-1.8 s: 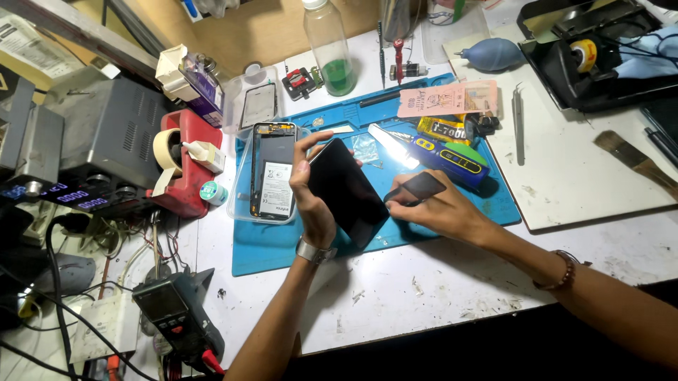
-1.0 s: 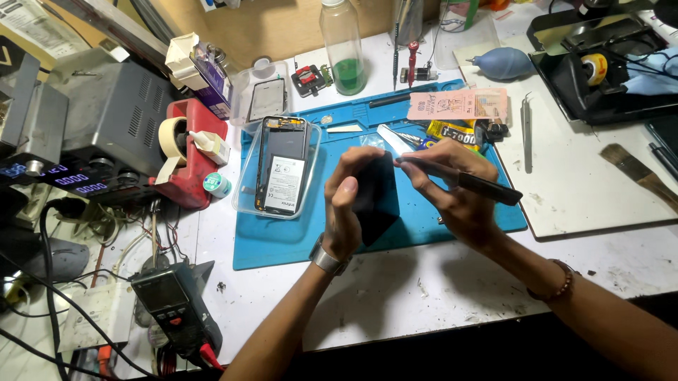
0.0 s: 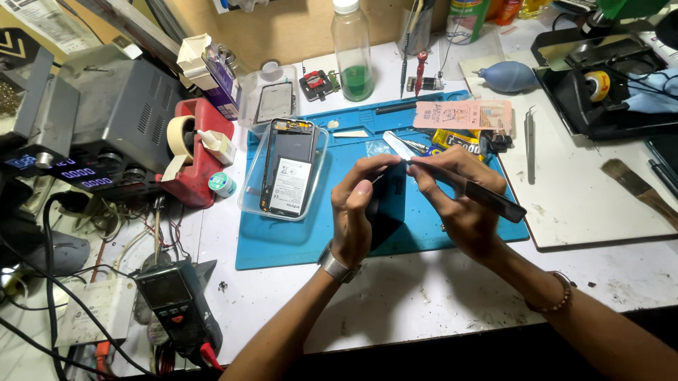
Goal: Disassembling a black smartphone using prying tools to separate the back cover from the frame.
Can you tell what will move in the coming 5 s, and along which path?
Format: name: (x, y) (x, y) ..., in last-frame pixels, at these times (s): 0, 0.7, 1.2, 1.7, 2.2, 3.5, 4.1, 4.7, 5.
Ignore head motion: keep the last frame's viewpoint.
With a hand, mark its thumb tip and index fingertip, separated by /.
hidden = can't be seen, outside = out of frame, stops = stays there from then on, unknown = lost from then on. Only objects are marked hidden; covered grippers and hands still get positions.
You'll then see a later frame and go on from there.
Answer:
black smartphone: (388, 202) (374, 198) (379, 197) (383, 199) (394, 205) (399, 201) (383, 203) (378, 194) (377, 197)
flat metal prying tool: (469, 188) (439, 194) (432, 195) (432, 195) (481, 184) (487, 202) (462, 195) (437, 190) (435, 190)
left hand: (357, 183)/(394, 156) (337, 166)/(367, 148) (339, 167)/(367, 147) (344, 173)/(375, 149) (363, 192)/(397, 163) (370, 190)/(406, 169) (349, 177)/(388, 159) (335, 157)/(363, 137) (326, 154)/(366, 136)
right hand: (411, 169)/(415, 163) (398, 196)/(400, 199) (407, 214)/(411, 214) (406, 211)/(411, 219) (424, 177)/(420, 170) (422, 179)/(428, 172) (410, 189)/(415, 189) (408, 217)/(415, 220) (402, 211)/(411, 217)

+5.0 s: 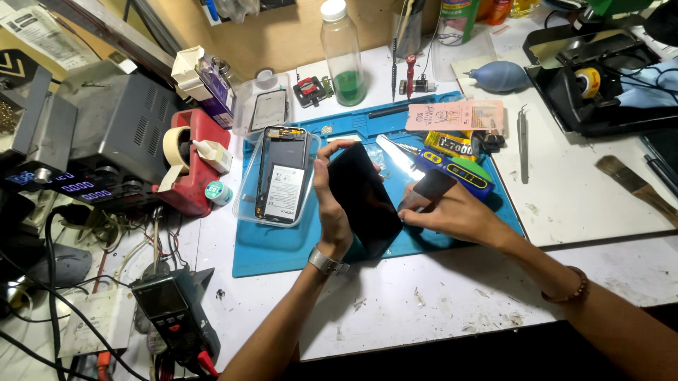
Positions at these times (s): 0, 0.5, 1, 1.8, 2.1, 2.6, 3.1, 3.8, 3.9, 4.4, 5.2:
black smartphone: (366, 200) (377, 224) (382, 229) (385, 230) (387, 234) (392, 236) (391, 235) (389, 232) stops
flat metal prying tool: (426, 192) (462, 170) (464, 160) (463, 165) (452, 173) (447, 175) (445, 172) (441, 163) (442, 164) (440, 162) (446, 160)
left hand: (313, 160)/(353, 140) (338, 154)/(390, 158) (358, 163)/(406, 177) (359, 162)/(405, 179) (355, 171)/(405, 196) (350, 174)/(397, 193) (350, 174)/(394, 192) (350, 174)/(391, 193) (350, 173)/(393, 194) (351, 172)/(395, 194) (358, 176)/(409, 189)
right hand: (394, 213)/(403, 219) (415, 170)/(413, 160) (412, 176)/(413, 174) (412, 175)/(412, 176) (406, 181)/(410, 180) (394, 184)/(401, 192) (395, 177)/(400, 185) (396, 176)/(396, 178) (399, 178)/(398, 177) (399, 177)/(400, 175) (402, 173)/(401, 169)

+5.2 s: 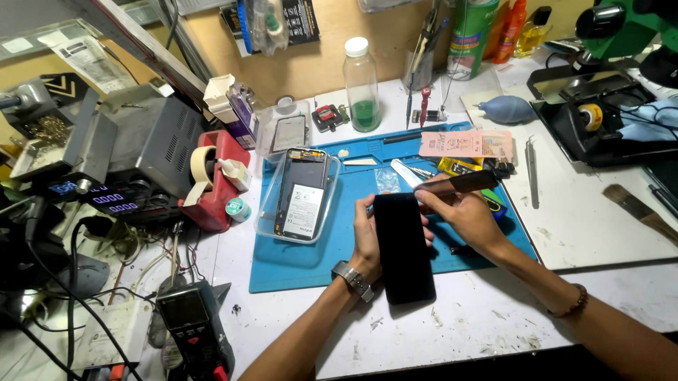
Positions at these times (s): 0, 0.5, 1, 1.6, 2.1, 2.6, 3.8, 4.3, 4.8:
black smartphone: (404, 248) (404, 247) (403, 248) (404, 246) (403, 247) (402, 246) (406, 248) (409, 225) (409, 229)
flat metal prying tool: (458, 184) (455, 183) (456, 185) (458, 182) (458, 182) (459, 181) (477, 196) (492, 236) (485, 230)
left hand: (374, 196)/(423, 210) (373, 196)/(425, 209) (373, 195)/(424, 210) (373, 196)/(425, 214) (373, 195)/(424, 215) (372, 193)/(424, 214) (369, 198)/(418, 204) (386, 246)/(425, 208) (387, 242)/(422, 208)
right hand: (415, 195)/(414, 191) (419, 196)/(417, 190) (419, 198)/(417, 190) (422, 199)/(420, 189) (418, 192)/(416, 181) (414, 191)/(411, 180) (420, 199)/(425, 192) (431, 218)/(443, 214) (438, 210)/(438, 203)

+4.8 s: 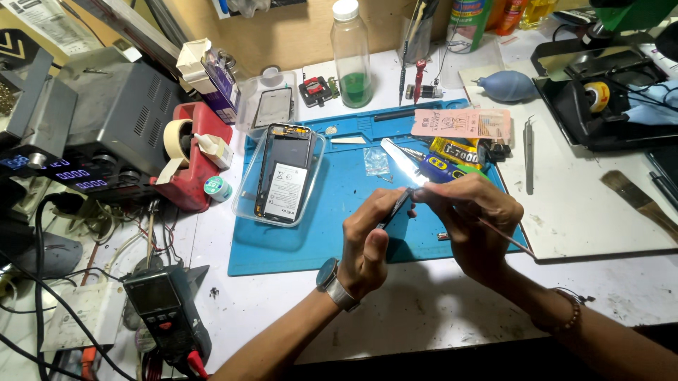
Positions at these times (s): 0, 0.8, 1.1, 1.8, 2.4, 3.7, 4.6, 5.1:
black smartphone: (396, 217) (394, 212) (396, 215) (393, 209) (391, 209) (393, 212) (395, 202) (385, 207)
flat metal prying tool: (479, 220) (483, 205) (493, 187) (499, 201) (493, 205) (497, 205) (519, 176) (489, 161)
left hand: (372, 232)/(412, 195) (371, 228)/(411, 194) (367, 219)/(415, 190) (421, 205)/(384, 197) (414, 199)/(381, 199) (415, 208)/(382, 200) (412, 204)/(380, 163) (377, 165)/(402, 179)
right hand: (429, 197)/(430, 190) (438, 200)/(422, 190) (468, 215)/(432, 180) (424, 200)/(428, 190) (423, 201)/(427, 195) (426, 206)/(424, 200) (455, 163)/(456, 156) (432, 163)/(432, 157)

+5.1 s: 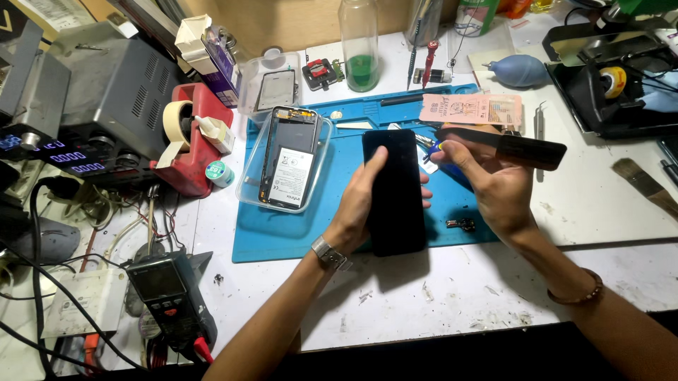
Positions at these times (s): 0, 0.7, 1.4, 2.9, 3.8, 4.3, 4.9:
black smartphone: (394, 193) (401, 209) (401, 216) (397, 216) (398, 219) (403, 216) (390, 204)
flat metal prying tool: (502, 146) (481, 147) (459, 163) (460, 151) (456, 149) (464, 149) (453, 162)
left hand: (387, 149)/(411, 164) (374, 158)/(432, 174) (369, 176)/(429, 187) (366, 161)/(427, 180) (370, 162)/(429, 188) (368, 158)/(435, 197) (347, 159)/(415, 184)
right hand: (443, 148)/(443, 142) (432, 161)/(434, 154) (417, 162)/(420, 162) (413, 162)/(416, 165) (417, 161)/(418, 160) (413, 143)/(420, 137) (410, 173)/(411, 182)

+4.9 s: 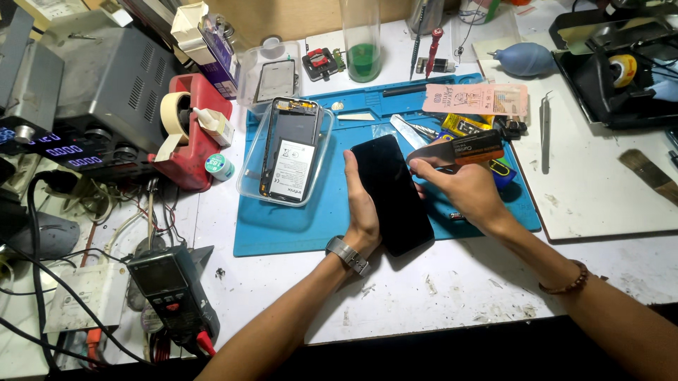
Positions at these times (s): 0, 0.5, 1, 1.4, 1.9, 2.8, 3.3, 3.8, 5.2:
black smartphone: (393, 195) (392, 194) (395, 196) (400, 198) (395, 174) (377, 178) (383, 180) (394, 177) (398, 180)
flat metal prying tool: (458, 151) (450, 160) (444, 163) (454, 152) (479, 152) (446, 183) (497, 139) (497, 172) (497, 178)
left hand: (349, 149)/(419, 174) (347, 145)/(413, 157) (345, 152)/(400, 146) (363, 158)/(418, 166) (401, 152)/(403, 124) (372, 143)/(375, 130) (376, 147)/(377, 134) (401, 165)/(408, 138) (412, 169)/(420, 146)
right hand: (414, 163)/(414, 172) (408, 166)/(411, 166) (405, 154)/(405, 158) (416, 137)/(415, 147) (426, 132)/(429, 133) (404, 185)/(406, 191) (436, 162)/(440, 172) (429, 157)/(432, 149) (426, 156)/(430, 161)

